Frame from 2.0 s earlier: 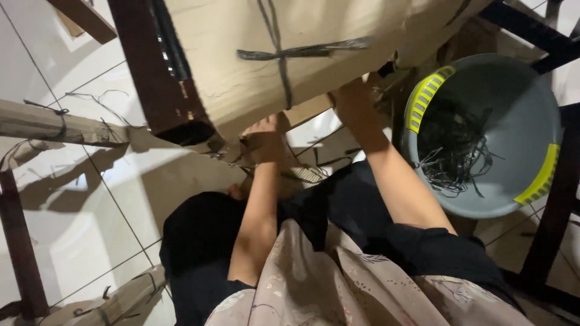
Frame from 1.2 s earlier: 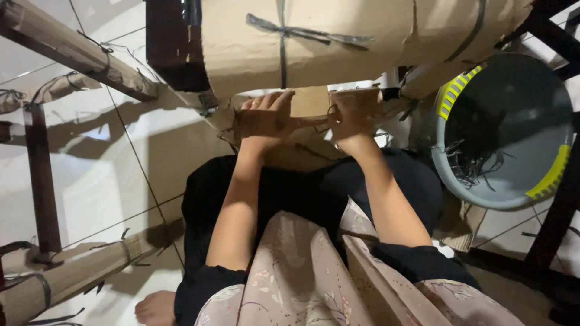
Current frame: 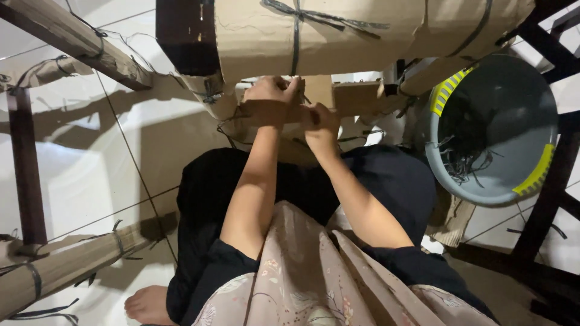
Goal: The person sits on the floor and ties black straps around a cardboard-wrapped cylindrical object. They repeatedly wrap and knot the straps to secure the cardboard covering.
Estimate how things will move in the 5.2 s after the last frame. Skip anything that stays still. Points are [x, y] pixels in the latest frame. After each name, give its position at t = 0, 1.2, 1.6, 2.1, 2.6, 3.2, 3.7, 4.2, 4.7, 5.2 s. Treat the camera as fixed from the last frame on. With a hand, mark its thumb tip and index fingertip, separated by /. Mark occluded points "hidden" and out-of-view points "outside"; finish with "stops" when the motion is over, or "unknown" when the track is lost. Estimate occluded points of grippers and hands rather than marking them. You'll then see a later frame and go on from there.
brown cardboard strip: [319, 96] [323, 100] [323, 91] [320, 91] [328, 103] [328, 104] [327, 105] [324, 99] [321, 93] [320, 94]
black plastic strap: [304, 98] [309, 110] [309, 106] [305, 103] [307, 125] [318, 123] [316, 133] [325, 124] [309, 102] [305, 104]
left hand: [297, 80]/[288, 91] [291, 110]/[292, 92] [297, 113]/[286, 105] [292, 112]/[290, 101] [310, 130]/[318, 90] [310, 121]/[314, 116] [312, 126]/[317, 116] [311, 119]/[317, 114] [310, 116]/[309, 114] [303, 101]/[302, 99]
right hand: [305, 106]/[304, 111] [306, 132]/[303, 145] [310, 133]/[303, 130] [295, 128]/[292, 136] [309, 138]/[304, 145] [319, 140]/[312, 150] [314, 154]/[316, 169] [322, 149]/[323, 165] [312, 106]/[313, 102] [303, 112]/[309, 108]

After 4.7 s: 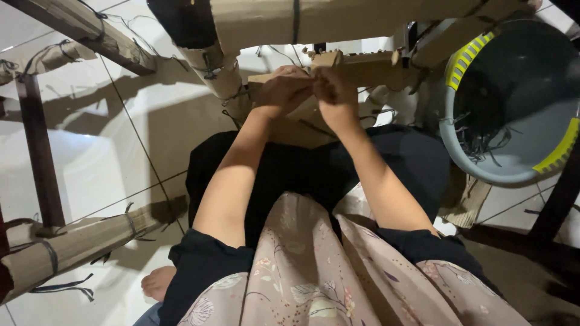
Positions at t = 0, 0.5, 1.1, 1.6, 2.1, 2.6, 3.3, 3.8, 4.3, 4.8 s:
black plastic strap: [314, 78] [310, 80] [308, 73] [318, 71] [317, 90] [311, 81] [307, 74] [307, 75] [307, 74] [315, 73]
left hand: [316, 93]/[314, 91] [308, 77]/[307, 76] [311, 76]/[305, 57] [317, 87]/[313, 76] [314, 73]/[312, 74] [309, 45]/[308, 61] [294, 39]/[295, 58] [311, 75]/[302, 60] [310, 69]/[309, 68] [321, 78]/[315, 76]
right hand: [317, 81]/[318, 77] [308, 89]/[314, 85] [311, 82]/[314, 95] [317, 80]/[326, 87] [319, 76]/[323, 86] [324, 98]/[318, 100] [311, 96]/[311, 105] [306, 93]/[306, 99] [309, 97]/[310, 106] [328, 87]/[326, 96]

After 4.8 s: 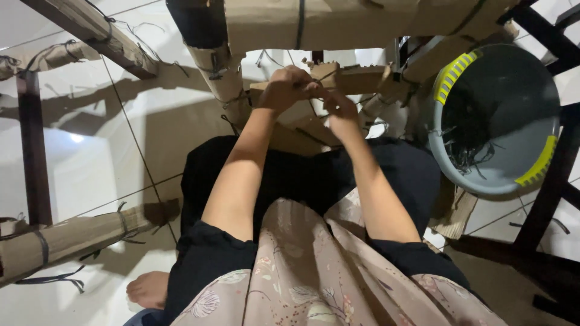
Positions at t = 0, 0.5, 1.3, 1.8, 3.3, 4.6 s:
left hand: [321, 87]/[316, 85] [320, 91]/[310, 94] [310, 84]/[302, 85] [305, 86]/[301, 70] [304, 75]/[303, 75] [321, 153]/[324, 142]
right hand: [327, 96]/[326, 105] [318, 58]/[316, 65] [312, 81]/[313, 79] [321, 92]/[315, 91] [335, 105]/[338, 111] [331, 135]/[331, 133]

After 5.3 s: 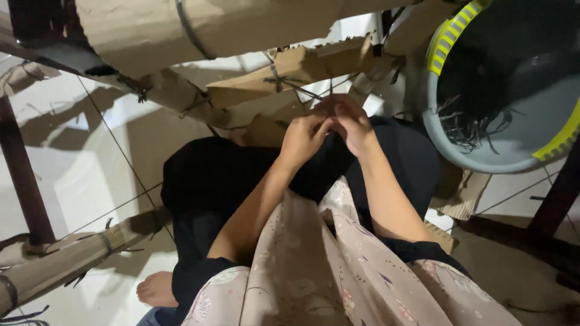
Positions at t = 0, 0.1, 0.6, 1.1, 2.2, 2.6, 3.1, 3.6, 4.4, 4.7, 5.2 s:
black plastic strap: [331, 92] [333, 80] [344, 75] [343, 80] [356, 73] [364, 68] [358, 57] [351, 50] [357, 58] [360, 58] [349, 63]
left hand: [333, 119]/[332, 124] [338, 107]/[337, 110] [350, 55]/[353, 54] [346, 56]/[350, 45] [355, 61]/[358, 61] [365, 65]/[366, 63] [353, 68]/[356, 69] [351, 54]/[350, 47] [357, 72]/[358, 61] [361, 64]/[355, 62] [346, 50]/[339, 42]
right hand: [332, 104]/[326, 97] [341, 98]/[333, 90] [335, 89]/[332, 87] [340, 92]/[332, 96] [351, 87]/[348, 87] [366, 81]/[362, 80] [359, 59]/[355, 57] [352, 67]/[349, 65] [359, 66]/[353, 68] [362, 67]/[355, 64] [356, 71]/[349, 80]

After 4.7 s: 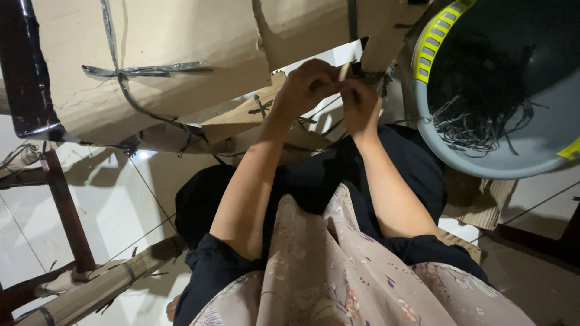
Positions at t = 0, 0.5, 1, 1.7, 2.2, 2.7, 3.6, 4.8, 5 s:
left hand: [340, 88]/[334, 86] [329, 73]/[321, 67] [328, 71]/[321, 74] [332, 82]/[333, 79] [338, 90]/[341, 85] [337, 85]/[334, 83] [327, 87]/[315, 79] [335, 78]/[335, 81] [331, 80]/[333, 80]
right hand: [345, 89]/[339, 86] [336, 96]/[332, 104] [336, 91]/[348, 114] [334, 84]/[349, 109] [347, 79]/[347, 95] [338, 87]/[341, 85] [341, 82]/[332, 83] [347, 83]/[343, 82] [344, 81]/[339, 84]

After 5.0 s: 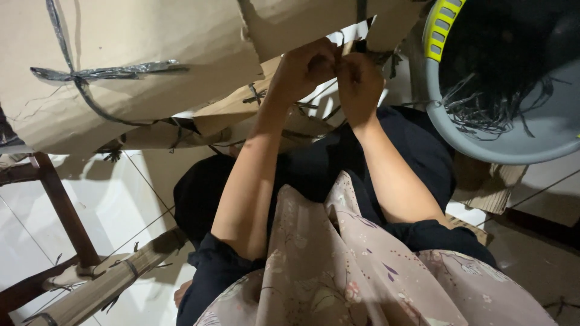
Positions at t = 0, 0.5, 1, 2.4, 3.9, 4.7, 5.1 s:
black plastic strap: [340, 54] [332, 57] [333, 55] [334, 70] hidden [335, 93] [335, 93]
black plastic strap: hidden hidden hidden hidden [305, 139] [322, 138] [289, 143]
left hand: [331, 63]/[333, 64] [334, 63]/[332, 62] [337, 66]/[330, 61] [318, 60]/[325, 65] [328, 188]/[329, 160] [316, 168]/[307, 147] [296, 168]/[292, 166]
right hand: [346, 64]/[340, 67] [336, 67]/[334, 61] [339, 67]/[335, 67] [343, 82]/[339, 84] [336, 137]/[343, 140] [336, 131]/[328, 131] [293, 136]/[293, 134]

